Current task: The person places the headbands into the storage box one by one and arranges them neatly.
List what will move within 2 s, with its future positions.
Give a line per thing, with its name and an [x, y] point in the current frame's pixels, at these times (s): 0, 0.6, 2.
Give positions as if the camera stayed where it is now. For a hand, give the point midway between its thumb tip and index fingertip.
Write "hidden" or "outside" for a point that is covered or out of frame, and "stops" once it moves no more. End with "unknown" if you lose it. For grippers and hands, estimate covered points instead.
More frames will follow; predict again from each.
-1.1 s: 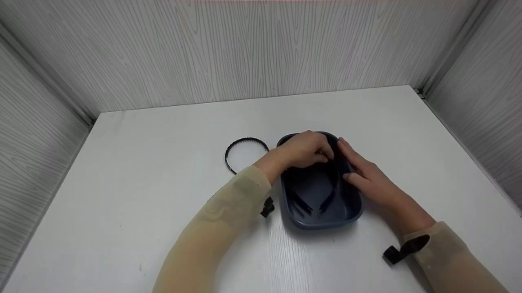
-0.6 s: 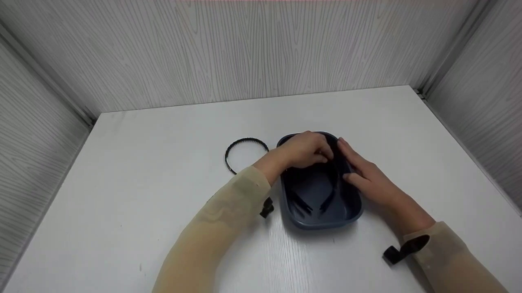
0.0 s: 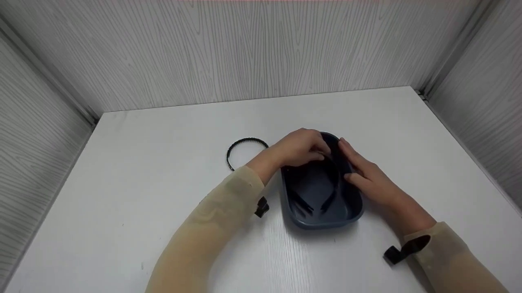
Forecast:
left hand: [323, 151] [299, 137] [255, 129]

